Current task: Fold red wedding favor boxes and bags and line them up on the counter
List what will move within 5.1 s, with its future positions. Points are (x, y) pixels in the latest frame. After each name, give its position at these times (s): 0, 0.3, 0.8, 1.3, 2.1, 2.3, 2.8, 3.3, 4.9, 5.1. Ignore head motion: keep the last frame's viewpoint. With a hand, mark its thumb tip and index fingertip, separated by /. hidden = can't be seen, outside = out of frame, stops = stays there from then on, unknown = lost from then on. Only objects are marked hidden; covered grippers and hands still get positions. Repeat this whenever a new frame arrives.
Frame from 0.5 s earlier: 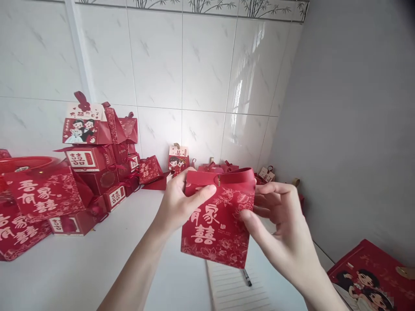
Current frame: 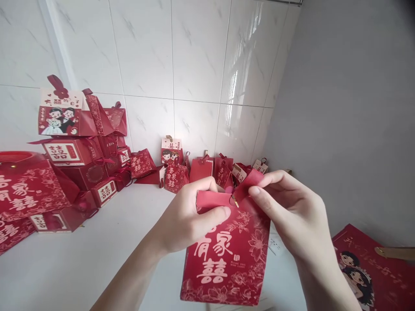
red floral favor box with ribbon loop: (226, 246) (234, 233) (220, 249) (226, 251) (235, 256) (235, 258) (236, 259) (242, 267) (236, 220) (250, 188)
left hand: (228, 206)/(212, 208) (242, 207)/(232, 180) (223, 203)/(239, 201) (212, 203)/(233, 195) (220, 202)/(239, 185) (220, 202)/(239, 187) (220, 202)/(243, 190) (222, 205)/(249, 191) (218, 186)/(206, 149) (229, 217)/(214, 163)
right hand: (250, 186)/(256, 190) (251, 183)/(256, 184) (258, 188)/(243, 192) (234, 205)/(229, 205) (238, 201)/(234, 198) (238, 200)/(235, 201) (240, 201)/(238, 204) (242, 204)/(239, 207) (256, 179)/(257, 184) (305, 167)/(301, 174)

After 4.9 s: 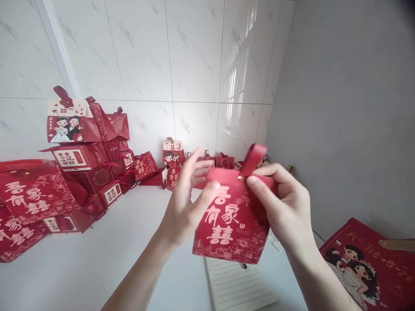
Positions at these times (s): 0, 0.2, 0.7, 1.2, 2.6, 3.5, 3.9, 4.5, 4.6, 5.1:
red floral favor box with ribbon loop: (233, 216) (247, 185) (249, 198) (205, 180) (235, 201) (239, 224) (240, 229) stops
left hand: (215, 184)/(203, 150) (226, 213)/(212, 162) (242, 220)/(234, 161) (195, 164)/(184, 147) (213, 214)/(213, 188) (228, 262)/(219, 243) (228, 266)/(222, 247) stops
right hand: (252, 176)/(252, 181) (298, 162)/(295, 169) unknown

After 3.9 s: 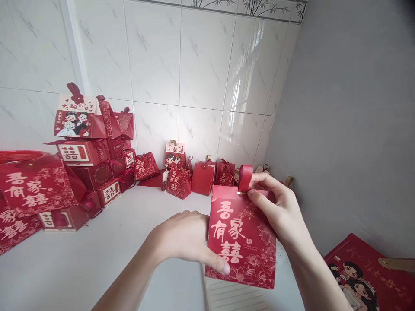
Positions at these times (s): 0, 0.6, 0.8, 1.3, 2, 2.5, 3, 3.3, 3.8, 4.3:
red floral favor box with ribbon loop: (242, 236) (242, 236) (242, 236) (242, 237) (241, 230) (228, 256) (228, 250) (227, 251) (229, 252) (231, 263)
left hand: (228, 273)/(222, 253) (228, 273)/(224, 253) (228, 273)/(223, 253) (228, 274)/(223, 253) (240, 232)/(226, 192) (224, 195)/(233, 199) (213, 203)/(225, 170) (216, 199)/(227, 171) (216, 200)/(233, 173) (218, 207)/(236, 176)
right hand: (248, 190)/(245, 186) (249, 190)/(246, 186) (251, 187)/(247, 186) (248, 190)/(246, 186) (241, 193)/(245, 191) (229, 198)/(231, 202) (234, 207)/(227, 205) (234, 205)/(227, 206) (235, 203)/(232, 200) (236, 205)/(234, 205)

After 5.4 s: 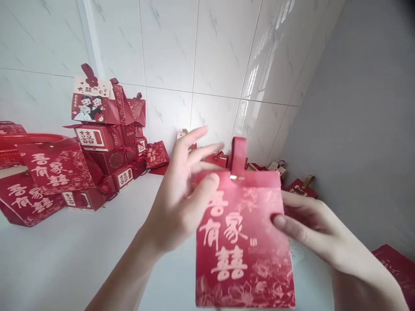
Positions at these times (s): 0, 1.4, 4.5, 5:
red floral favor box with ribbon loop: (243, 239) (232, 179) (224, 234) (193, 287)
left hand: (214, 172)/(210, 132) (203, 148)/(211, 154) (231, 229)/(224, 203) (177, 259)/(173, 255)
right hand: (275, 217)/(255, 207) (241, 182)/(236, 177) unknown

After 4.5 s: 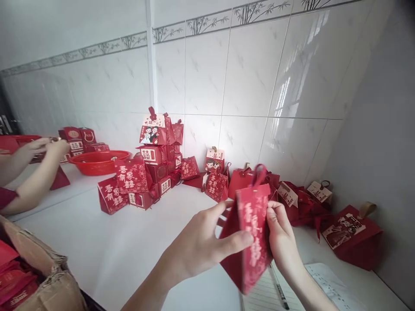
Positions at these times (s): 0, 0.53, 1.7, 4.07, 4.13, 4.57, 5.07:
red floral favor box with ribbon loop: (248, 238) (222, 274) (210, 191) (156, 293) outside outside outside
left hand: (253, 233)/(248, 214) (210, 250)/(206, 248) (174, 185)/(178, 181) (117, 265)/(131, 275) (122, 268)/(139, 277) (128, 280)/(147, 291) (127, 269)/(150, 277)

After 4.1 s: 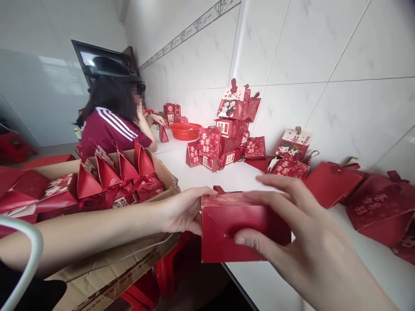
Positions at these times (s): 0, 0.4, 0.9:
red floral favor box with ribbon loop: (244, 227) (251, 246) (251, 234)
left hand: (218, 192)/(226, 203) (223, 200)/(234, 213) (222, 194)/(234, 207)
right hand: (246, 224)/(250, 196) (267, 194)/(261, 227) (247, 221)/(249, 212)

